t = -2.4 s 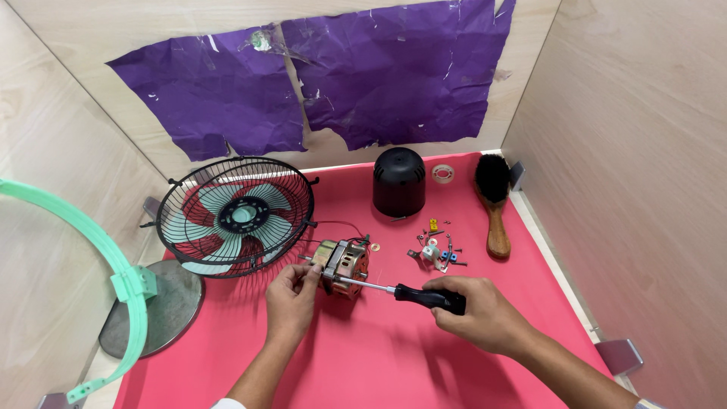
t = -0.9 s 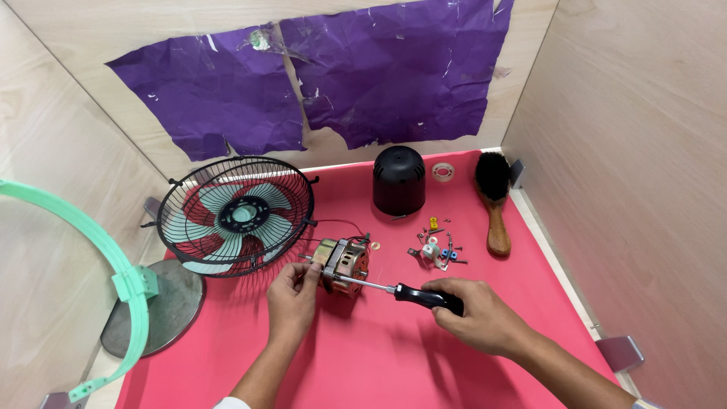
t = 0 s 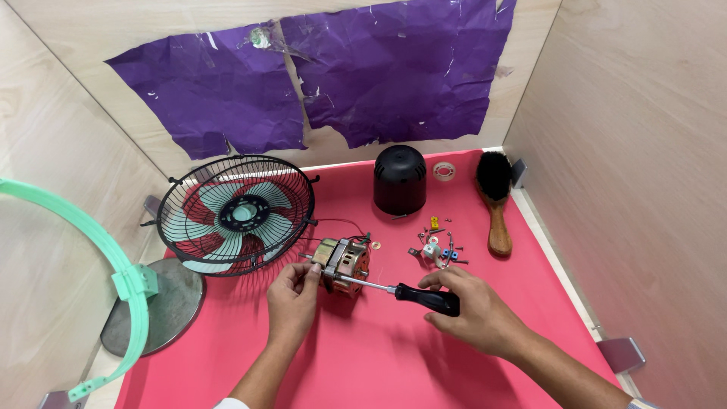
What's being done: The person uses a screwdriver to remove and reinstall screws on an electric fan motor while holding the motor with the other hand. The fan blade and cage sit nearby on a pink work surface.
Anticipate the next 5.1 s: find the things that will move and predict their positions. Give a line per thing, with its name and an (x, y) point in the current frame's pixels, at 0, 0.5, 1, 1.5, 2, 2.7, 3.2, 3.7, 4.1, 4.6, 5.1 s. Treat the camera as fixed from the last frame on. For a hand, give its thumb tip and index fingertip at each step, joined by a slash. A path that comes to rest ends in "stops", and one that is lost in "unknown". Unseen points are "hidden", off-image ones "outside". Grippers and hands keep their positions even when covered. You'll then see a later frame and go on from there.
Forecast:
black-handled screwdriver: (404, 292) (405, 295) (412, 294) (415, 294) (422, 291) (428, 291) (390, 258) (340, 256) (337, 264) (392, 247) (411, 246)
long thin motor screw: hidden hidden hidden hidden hidden hidden hidden hidden hidden (364, 266) (383, 261)
left hand: (315, 266)/(319, 270) (314, 266)/(316, 269) (326, 265)/(323, 270) (355, 266)/(352, 269) (353, 268)/(351, 273) (351, 267)/(350, 273) (321, 272)/(318, 276) (317, 273)/(319, 277) (316, 269)/(317, 272) (354, 258)/(356, 260) (377, 253)/(376, 240)
right hand: (431, 317)/(422, 282) (438, 317)/(422, 290) (449, 316)/(434, 294) (452, 318)/(435, 296) (461, 315)/(442, 294) (464, 315)/(448, 294) (386, 281)/(396, 285) (331, 283)/(341, 272) (341, 282)/(347, 269) (369, 269)/(372, 273) (389, 263)/(392, 271)

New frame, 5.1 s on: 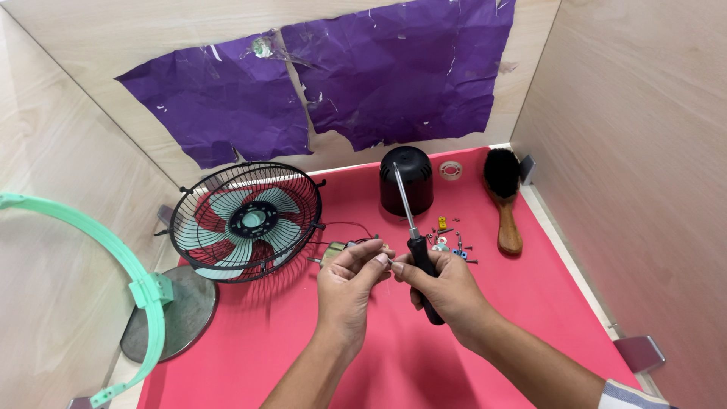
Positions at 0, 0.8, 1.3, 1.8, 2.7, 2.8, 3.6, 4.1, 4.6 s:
black-handled screwdriver: (417, 247) (426, 247) (426, 249) (427, 249) (430, 250) (427, 249) (438, 244) (439, 247) (441, 249)
long thin motor screw: (390, 262) (399, 262) (399, 265) (401, 264) (404, 267) (404, 268) (407, 261) (410, 263) (411, 266)
left hand: (383, 255)/(382, 242) (393, 261)/(395, 243) (398, 258)/(392, 240) (394, 264)/(389, 244) (399, 265)/(400, 261) (400, 263)/(402, 263) (402, 265)/(401, 247) (403, 264)/(408, 248) (410, 276)/(412, 249)
right hand: (395, 264)/(399, 272) (406, 265)/(410, 274) (404, 266)/(409, 277) (408, 266)/(408, 273) (410, 269)/(409, 275) (408, 269)/(408, 274) (417, 259)/(414, 267) (420, 264)/(415, 273) (422, 266)/(421, 276)

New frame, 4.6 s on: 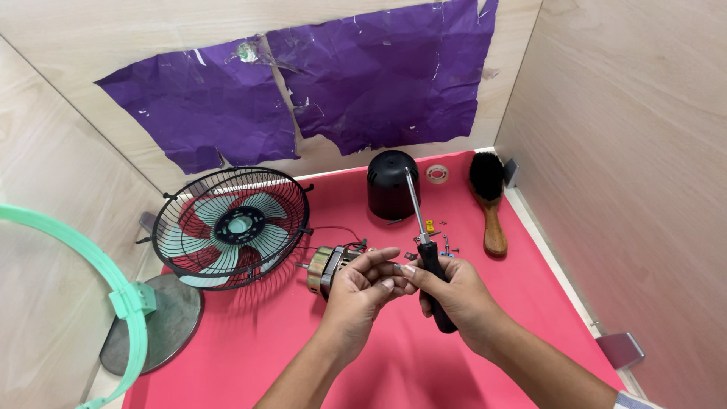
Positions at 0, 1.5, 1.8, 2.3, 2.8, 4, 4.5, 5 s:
black-handled screwdriver: (428, 251) (430, 249) (430, 250) (432, 255) (458, 253) (431, 264) (428, 266) (422, 286)
metal fan motor with wires: (332, 269) (332, 269) (332, 269) (332, 269) (332, 269) (339, 270) (336, 254) (338, 274)
long thin motor screw: (399, 268) (399, 266) (400, 267) (399, 272) (429, 260) hidden hidden hidden
left hand: (398, 278)/(399, 252) (391, 268)/(395, 255) (390, 270)/(397, 257) (397, 288)/(401, 257) (388, 281)/(390, 252) (362, 278)/(320, 238) (350, 272)/(313, 234) (354, 293)/(314, 260)
right hand: (410, 268)/(409, 278) (411, 266)/(411, 273) (409, 267)/(411, 276) (413, 273)/(415, 284) (437, 261)/(436, 271) (422, 281)/(420, 280) (418, 285)/(417, 284) (415, 302)/(417, 306)

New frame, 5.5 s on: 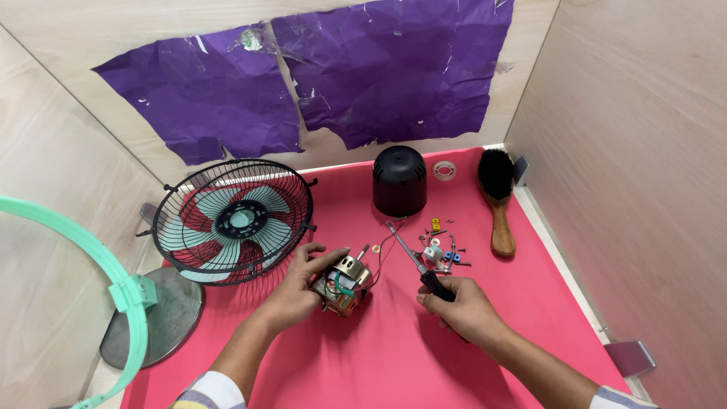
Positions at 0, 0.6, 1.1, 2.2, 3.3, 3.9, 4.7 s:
black-handled screwdriver: (429, 279) (426, 281) (424, 293) (411, 317) stops
left hand: (331, 296)/(346, 253) (353, 310)/(354, 258) (354, 298)/(333, 238) (341, 296)/(327, 282) stops
right hand: (421, 296)/(422, 297) (417, 297)/(419, 298) (418, 312)/(417, 313) (422, 329)/(406, 318) (423, 331)/(406, 321) (423, 334)/(408, 324) (429, 341)/(412, 320)

